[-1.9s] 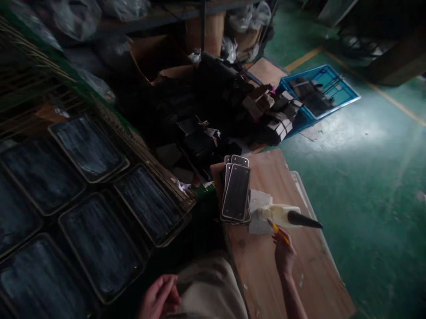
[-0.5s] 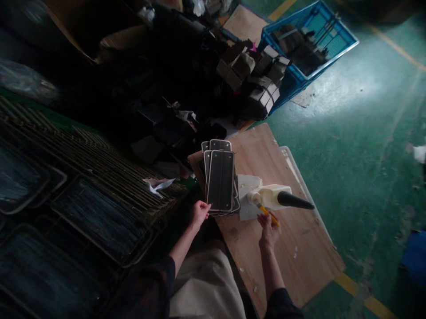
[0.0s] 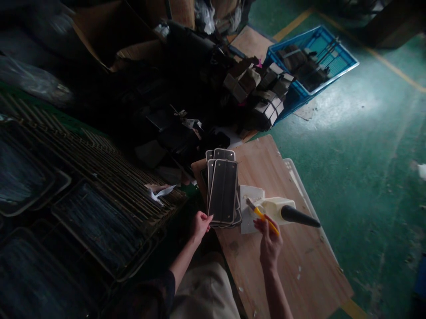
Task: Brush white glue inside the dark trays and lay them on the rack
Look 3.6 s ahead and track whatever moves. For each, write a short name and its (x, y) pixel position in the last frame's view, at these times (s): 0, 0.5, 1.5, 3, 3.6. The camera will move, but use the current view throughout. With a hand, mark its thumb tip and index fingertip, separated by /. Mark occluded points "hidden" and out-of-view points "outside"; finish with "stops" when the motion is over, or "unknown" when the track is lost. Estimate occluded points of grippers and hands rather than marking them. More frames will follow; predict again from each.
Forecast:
yellow-handled glue brush: (262, 217) (239, 172) (234, 177) (226, 220) (225, 191)
right hand: (265, 222)/(264, 216) (239, 177)/(235, 172) (236, 179)/(233, 177) (229, 220)/(225, 219) (228, 199)/(222, 196)

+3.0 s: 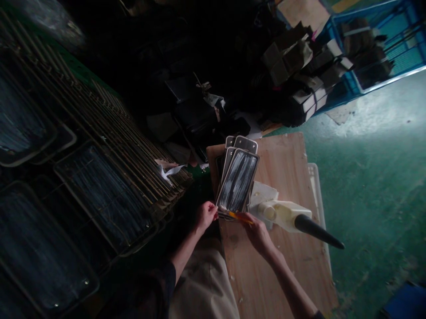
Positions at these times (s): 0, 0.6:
yellow-handled glue brush: (239, 217) (242, 186)
right hand: (242, 218)/(237, 215) (244, 196)/(238, 191)

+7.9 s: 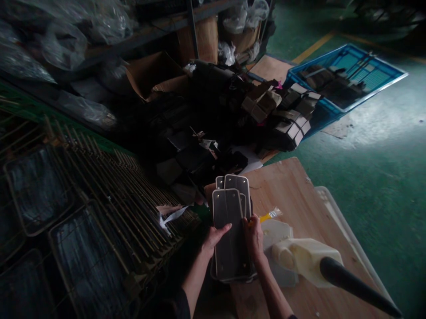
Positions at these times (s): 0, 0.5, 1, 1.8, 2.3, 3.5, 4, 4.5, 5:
yellow-handled glue brush: (266, 217) (263, 220) (256, 228) (269, 246) hidden outside (301, 291) (294, 287) outside
dark rectangular tray: (230, 232) (230, 234) (222, 238) (224, 266) hidden outside stops
stack of dark trays: (234, 227) (233, 228) (225, 233) (228, 256) outside outside (49, 316) stops
right hand: (246, 220)/(248, 220) (245, 221)/(246, 222) (236, 229)/(238, 230) (244, 251)/(248, 251) unknown

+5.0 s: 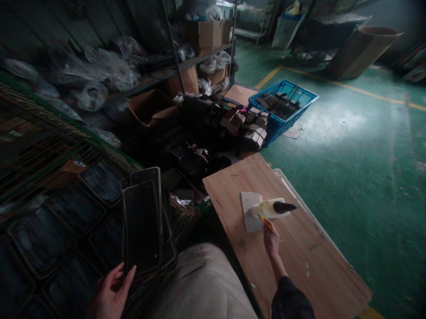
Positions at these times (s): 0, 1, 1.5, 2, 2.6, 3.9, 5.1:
yellow-handled glue brush: (267, 223) (219, 216) (177, 209) (123, 198) (112, 287) (103, 214) (119, 226)
dark rectangular tray: (141, 227) (139, 227) (141, 228) (134, 231) (131, 228) (130, 229) (133, 227)
left hand: (135, 269)/(126, 265) (133, 265)/(125, 273) (131, 265)/(125, 273) (115, 271)/(120, 277) (115, 274)/(119, 277) (113, 275)/(117, 276) (115, 273)/(122, 271)

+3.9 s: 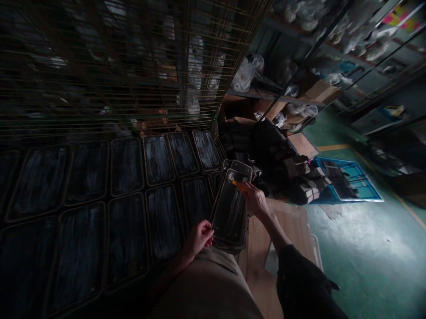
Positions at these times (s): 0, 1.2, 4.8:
yellow-handled glue brush: (238, 186) (241, 201) (246, 214)
left hand: (217, 230)/(211, 231) (217, 229)/(212, 229) (136, 231)/(140, 230)
right hand: (240, 189)/(235, 185) (243, 207)/(237, 203) (235, 230)/(228, 217)

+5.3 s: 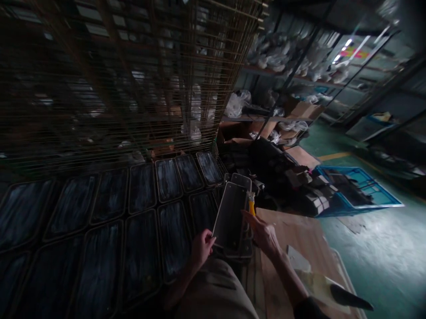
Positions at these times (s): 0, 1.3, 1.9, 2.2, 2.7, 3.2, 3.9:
yellow-handled glue brush: (252, 208) (241, 248) (246, 190) (240, 214) (232, 201) (237, 239) (237, 203)
left hand: (218, 236)/(213, 239) (222, 236)/(218, 241) (224, 235)/(218, 239) (223, 235)/(218, 239) (222, 237)/(219, 229) stops
right hand: (250, 222)/(242, 212) (248, 253)/(242, 252) (247, 193)/(244, 190) (243, 215)/(238, 214) (233, 207)/(229, 205) (242, 235)/(236, 240) (241, 209)/(237, 207)

